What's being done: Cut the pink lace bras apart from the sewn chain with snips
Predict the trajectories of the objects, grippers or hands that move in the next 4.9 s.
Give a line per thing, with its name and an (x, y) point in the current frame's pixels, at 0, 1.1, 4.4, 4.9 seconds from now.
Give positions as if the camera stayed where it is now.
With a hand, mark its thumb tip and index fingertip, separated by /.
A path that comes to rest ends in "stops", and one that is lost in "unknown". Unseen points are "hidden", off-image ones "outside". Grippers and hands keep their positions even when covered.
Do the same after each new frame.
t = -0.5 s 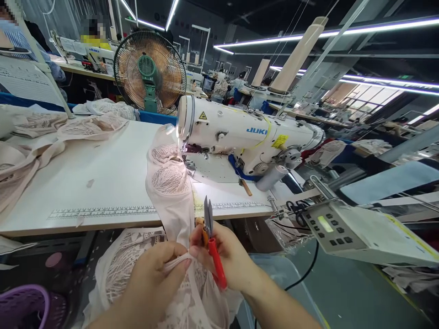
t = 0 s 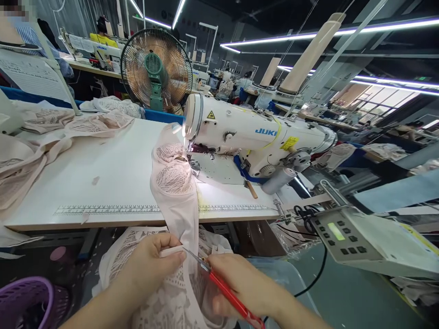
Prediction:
red and orange handled scissors: (210, 270) (208, 268) (191, 248) (157, 299)
right hand: (205, 309)/(222, 282) (199, 285)/(220, 282) (195, 274)/(206, 263) outside/(194, 328)

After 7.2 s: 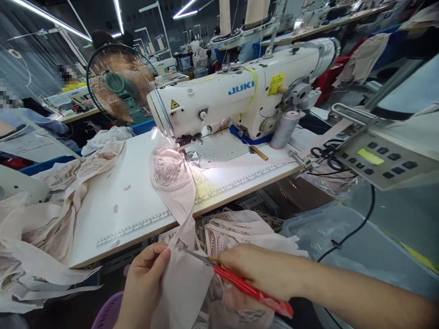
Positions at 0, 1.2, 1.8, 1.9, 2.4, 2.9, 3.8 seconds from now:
red and orange handled scissors: (217, 265) (210, 264) (265, 216) (254, 242) (216, 272) (242, 260) (221, 241)
pink lace bra: (195, 297) (208, 320) (220, 294) (220, 295) (200, 315) (202, 312) (206, 288)
left hand: (170, 247)/(170, 254) (203, 295)/(196, 288) (182, 293)/(188, 294) (189, 294)/(197, 295) (149, 294)/(163, 275) (173, 264)/(165, 237) (197, 246)/(196, 260)
right hand: (233, 291)/(241, 285) (213, 296)/(219, 292) (257, 228)/(278, 233) (241, 249)/(250, 248) (224, 289)/(232, 271) (230, 276)/(236, 269) (222, 280)/(230, 252)

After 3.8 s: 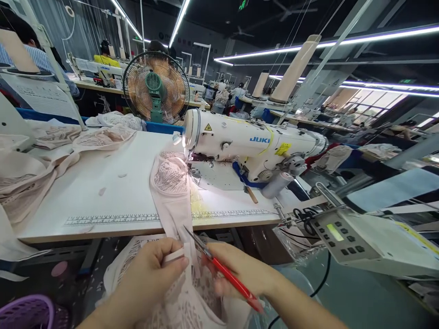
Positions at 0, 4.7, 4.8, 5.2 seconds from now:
red and orange handled scissors: (212, 259) (184, 249) (177, 248) (167, 248)
pink lace bra: (187, 302) hidden (174, 306) (183, 314)
right hand: (208, 297)/(215, 273) (204, 263)/(198, 259) (199, 259)/(192, 253) (181, 260)/(190, 252)

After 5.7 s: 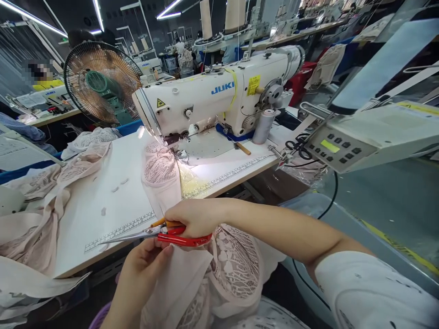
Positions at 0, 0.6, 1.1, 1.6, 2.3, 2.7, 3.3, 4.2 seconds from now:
red and orange handled scissors: (160, 233) (173, 226) (176, 242) (180, 259) (210, 263) (270, 249) (212, 287) (209, 243)
pink lace bra: (202, 283) (201, 281) (177, 291) (172, 297) (209, 318) (217, 296) (202, 322) (194, 298)
left hand: (173, 244)/(171, 246) (166, 245)/(167, 251) (148, 249)/(150, 261) (149, 249)/(150, 267) (201, 298)/(187, 290) (186, 285)/(190, 272) (185, 287)/(193, 293) (169, 263)/(157, 233)

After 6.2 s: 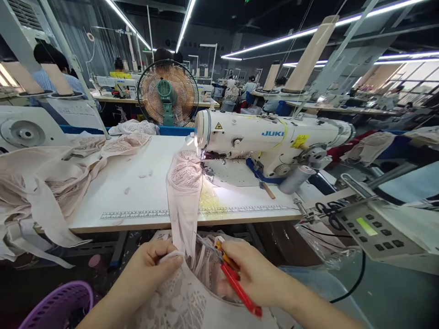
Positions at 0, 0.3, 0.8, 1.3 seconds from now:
red and orange handled scissors: (223, 260) (202, 322) (216, 277) (217, 274)
pink lace bra: hidden (171, 307) (189, 327) (190, 321)
right hand: (215, 288)/(232, 273) outside/(221, 318) (220, 298)/(233, 281) (226, 288)/(238, 282)

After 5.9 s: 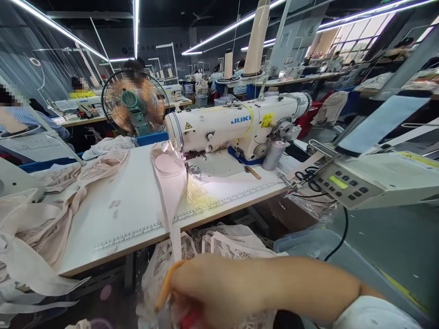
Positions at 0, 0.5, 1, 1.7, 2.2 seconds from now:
red and orange handled scissors: (171, 302) (179, 240) (163, 252) (156, 250) (155, 255)
pink lace bra: hidden (203, 314) (208, 309) stops
right hand: (199, 323)/(192, 318) (193, 251)/(196, 243) (181, 263)/(186, 252) (173, 261)/(178, 249) (174, 264)/(177, 252)

